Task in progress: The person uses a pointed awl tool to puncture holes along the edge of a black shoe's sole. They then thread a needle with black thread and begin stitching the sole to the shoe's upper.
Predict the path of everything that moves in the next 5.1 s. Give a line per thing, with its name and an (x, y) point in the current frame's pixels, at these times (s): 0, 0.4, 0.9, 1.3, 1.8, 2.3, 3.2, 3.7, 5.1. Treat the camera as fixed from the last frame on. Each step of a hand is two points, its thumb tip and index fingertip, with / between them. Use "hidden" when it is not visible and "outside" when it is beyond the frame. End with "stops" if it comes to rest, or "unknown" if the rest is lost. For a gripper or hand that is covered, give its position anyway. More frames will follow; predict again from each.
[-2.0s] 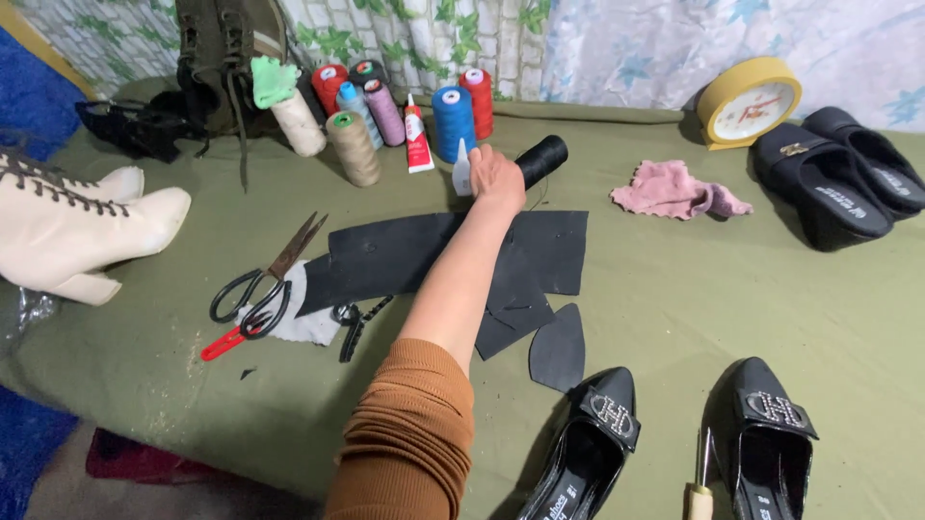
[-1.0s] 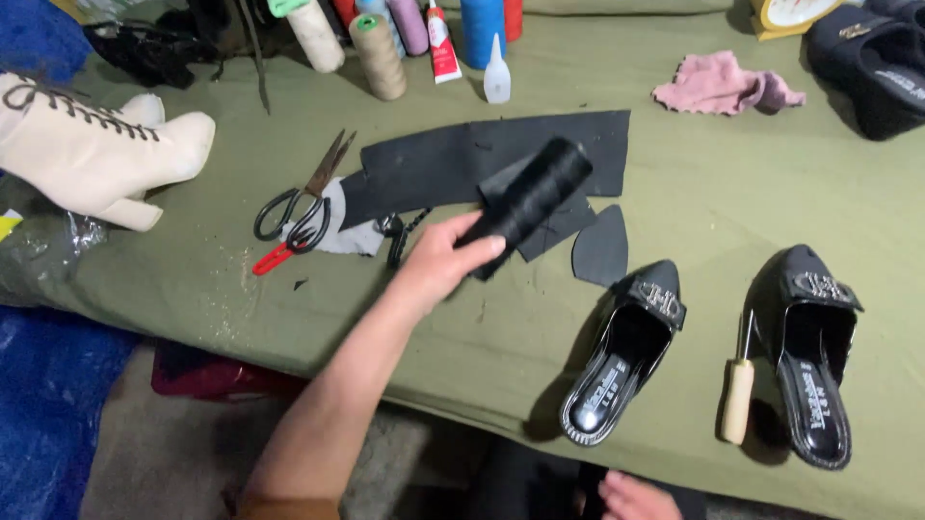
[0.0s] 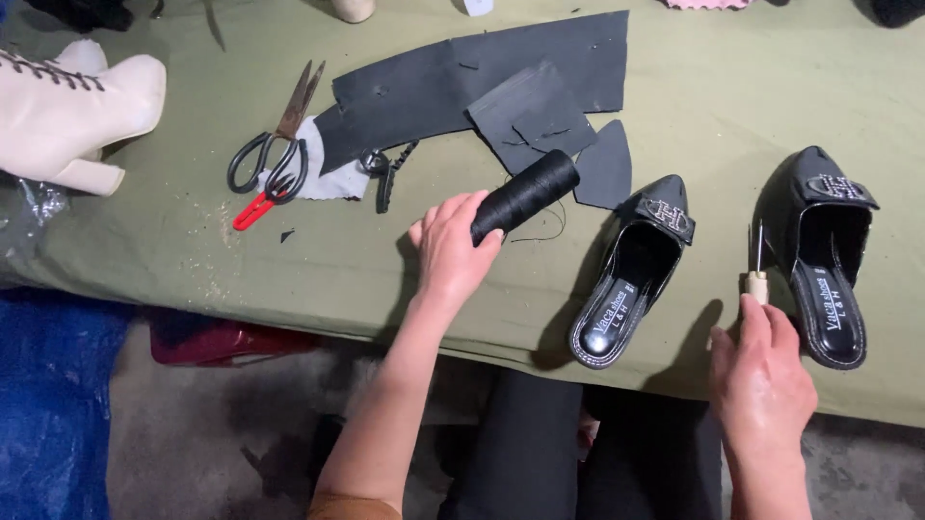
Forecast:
wooden-handled awl: (757, 283) (741, 282) (729, 284) (692, 366) (656, 387) (639, 386) (625, 390) (622, 386) (627, 350)
left hand: (498, 234)/(486, 195) (524, 241)/(519, 193) (559, 261)/(558, 229) (626, 384)/(570, 301) (570, 349)/(562, 286) (553, 345)/(547, 279) (569, 338)/(551, 288) (570, 340)/(552, 287) (577, 342)/(552, 289)
right hand: (716, 339)/(750, 298) (723, 332)/(731, 295) (726, 340)/(739, 299) (691, 430)/(702, 368) (673, 442)/(649, 390) (661, 427)/(618, 394) (627, 413)/(627, 387) (619, 410)/(635, 387) (633, 371)/(623, 329)

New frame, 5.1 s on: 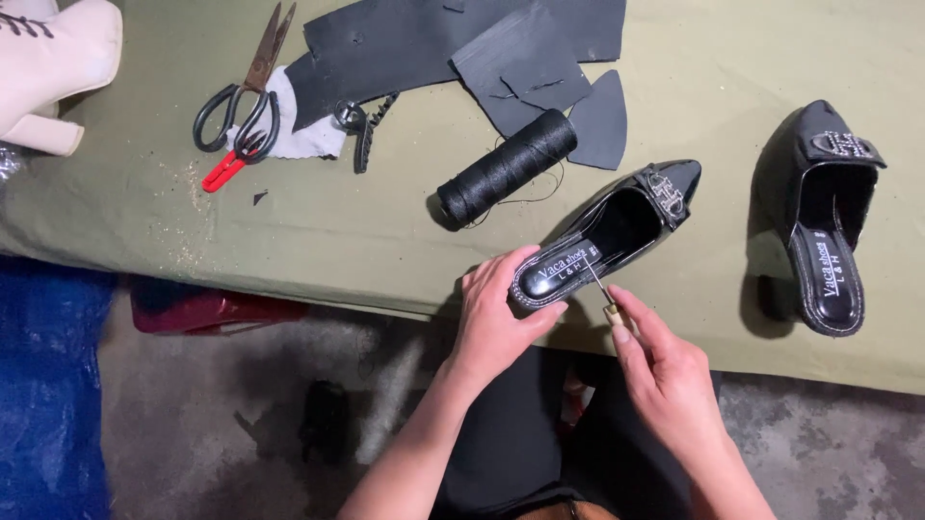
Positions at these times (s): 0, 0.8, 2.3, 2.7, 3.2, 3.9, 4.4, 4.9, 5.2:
wooden-handled awl: (614, 315) (639, 334) (659, 381) (670, 392) (662, 392) (672, 378) (686, 365) (668, 348) (652, 327)
black buckled mule shoe: (610, 231) (647, 252) (656, 285) (671, 290) (665, 275) (667, 264) (668, 260) (644, 252) (641, 254)
left hand: (562, 306)/(537, 251) (567, 329)/(568, 289) (559, 331)/(565, 278) (564, 322)/(580, 284) (568, 333)/(571, 273) (579, 301)/(594, 282) (577, 322)/(591, 277) (561, 311)/(556, 256) (550, 308)/(550, 247)
right hand: (619, 336)/(611, 293) (643, 354)/(634, 318) (666, 405)/(654, 361) (675, 418)/(666, 372) (668, 414)/(658, 367) (676, 404)/(677, 364) (693, 394)/(691, 355) (677, 365)/(671, 339) (658, 340)/(655, 322)

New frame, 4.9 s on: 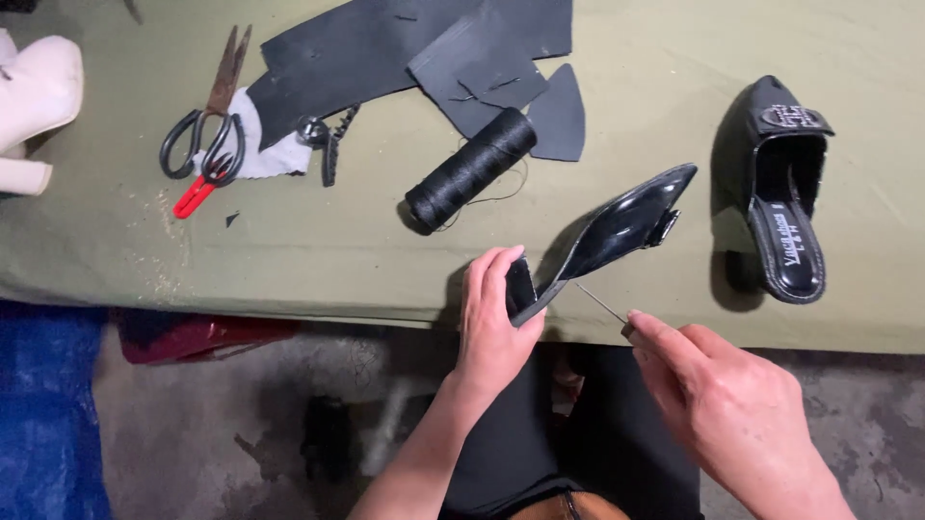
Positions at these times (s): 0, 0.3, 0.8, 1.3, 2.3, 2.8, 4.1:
wooden-handled awl: (633, 329) (615, 311) (594, 283) (601, 281) (643, 294) (650, 317) (603, 292)
left hand: (533, 304)/(520, 250) (522, 302)/(515, 241) (521, 307)/(522, 245) (523, 300)/(534, 244) (562, 308)/(563, 256) (556, 311)/(560, 259) (554, 298)/(550, 248)
right hand: (643, 345)/(635, 320) (622, 323)/(618, 306) (642, 297)/(643, 311) (631, 298)/(643, 306) (654, 312)/(645, 287) (657, 329)/(653, 297) (611, 332)/(600, 280)

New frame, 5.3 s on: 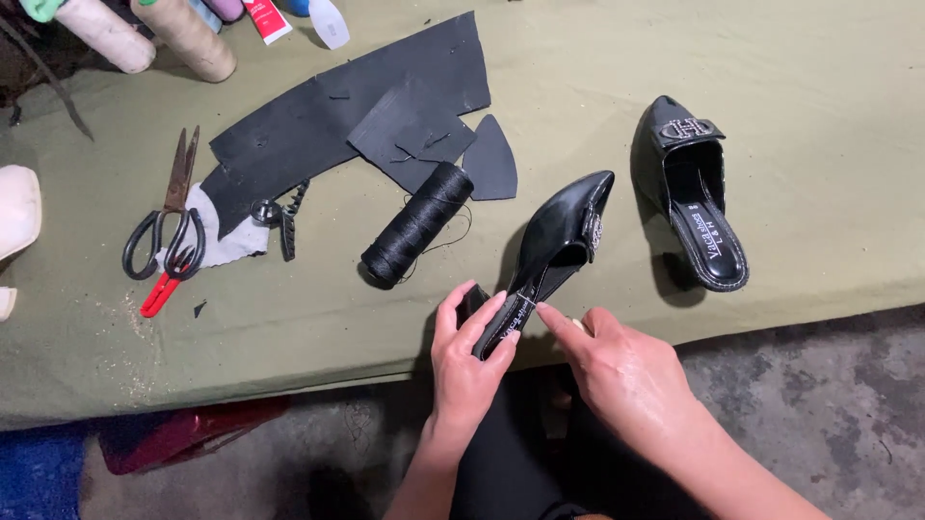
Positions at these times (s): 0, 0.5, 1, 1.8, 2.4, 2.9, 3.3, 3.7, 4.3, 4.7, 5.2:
wooden-handled awl: (569, 321) (562, 322) (571, 327) (572, 334) (568, 332) (563, 317) (555, 331) (557, 313) (553, 308) (548, 319) (540, 307)
left hand: (511, 331)/(502, 294) (513, 329)/(511, 302) (510, 330)/(515, 307) (509, 329)/(511, 307) (501, 325)/(508, 302) (496, 324)/(499, 299) (493, 319)/(494, 294) (491, 318)/(491, 292) (486, 316)/(488, 289) stops
right hand: (583, 348)/(549, 308) (578, 353)/(556, 313) (586, 358)/(562, 321) (572, 354)/(553, 318) (570, 347)/(549, 312) (588, 323)/(546, 310) (554, 342)/(535, 311) (583, 326)/(538, 306) (561, 327)/(534, 301) (546, 330)/(527, 300) (558, 344)/(530, 299)

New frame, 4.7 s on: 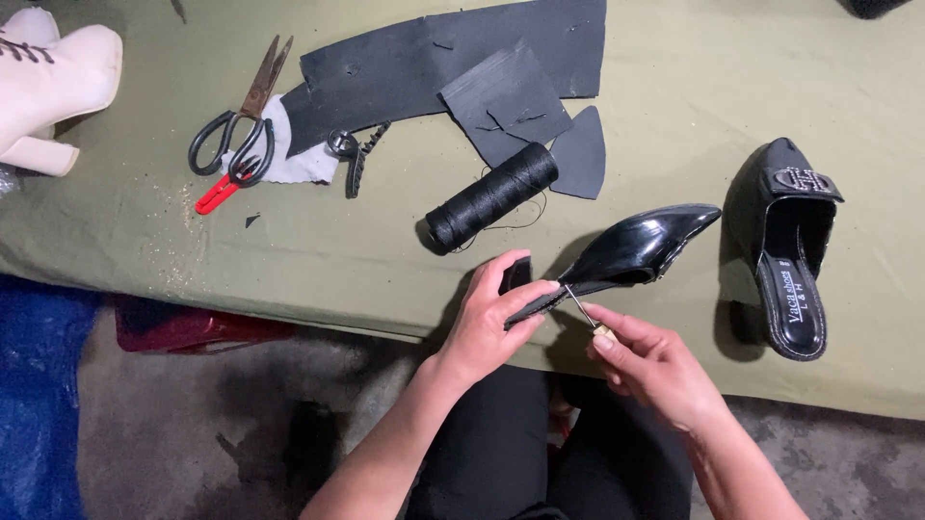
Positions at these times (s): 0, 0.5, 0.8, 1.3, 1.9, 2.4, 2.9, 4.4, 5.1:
black thread spool: (491, 196) (491, 196) (491, 196) (491, 196) (491, 196) (491, 196) (491, 196) (481, 198) (468, 214)
wooden-handled awl: (601, 332) (595, 319) (584, 312) (583, 301) (582, 309) (583, 305) (586, 312) (578, 310) (575, 302)
black buckled mule shoe: (619, 259) (620, 260) (619, 260) (618, 256) (617, 265) (614, 262) (618, 264) (595, 251) (601, 252)
left hand: (539, 310)/(553, 284) (536, 309)/(552, 287) (531, 313)/(550, 287) (533, 311)/(540, 268) (545, 320)/(532, 262) (580, 430)/(559, 405) (636, 487)/(605, 400) (482, 217)/(491, 165) (490, 191)/(528, 183)

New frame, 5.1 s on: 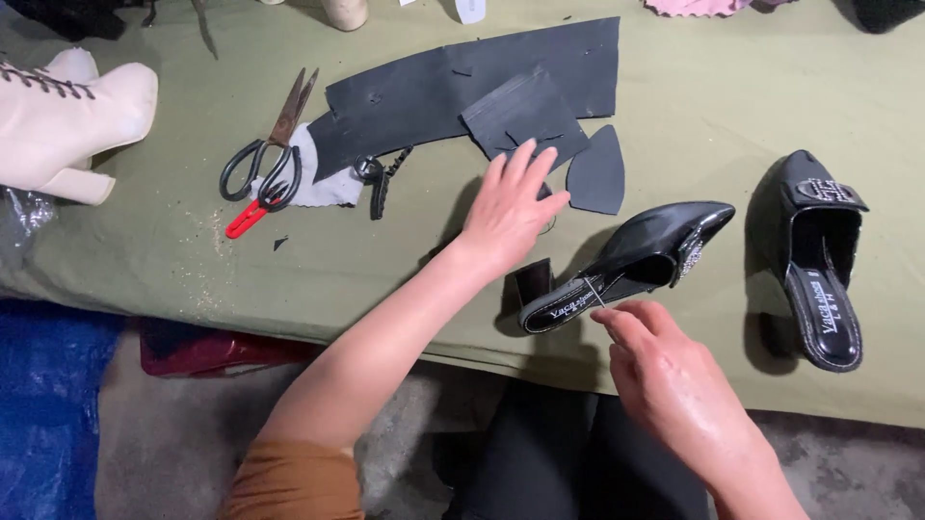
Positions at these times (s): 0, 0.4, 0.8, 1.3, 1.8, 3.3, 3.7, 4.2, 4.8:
black thread spool: (491, 231) (495, 238) (506, 249) (514, 259) stops
wooden-handled awl: (607, 313) (610, 315) (608, 315) (616, 338) (617, 354) (614, 340) (617, 343) (615, 328) (619, 347)
left hand: (515, 208)/(552, 199) (550, 170)/(551, 175) (481, 83)/(480, 88) (492, 60)/(505, 66) (559, 308)/(564, 288) (575, 308)/(577, 293) (574, 309)/(577, 295) (573, 312)/(576, 296) (573, 318)/(576, 300)
right hand: (620, 350)/(598, 315) (622, 351)/(600, 316) (624, 354)/(600, 323) (623, 364)/(605, 333) (610, 367)/(621, 328) (610, 357)/(608, 329) (613, 357)/(611, 327) (629, 350)/(613, 318) (614, 349)/(603, 326)

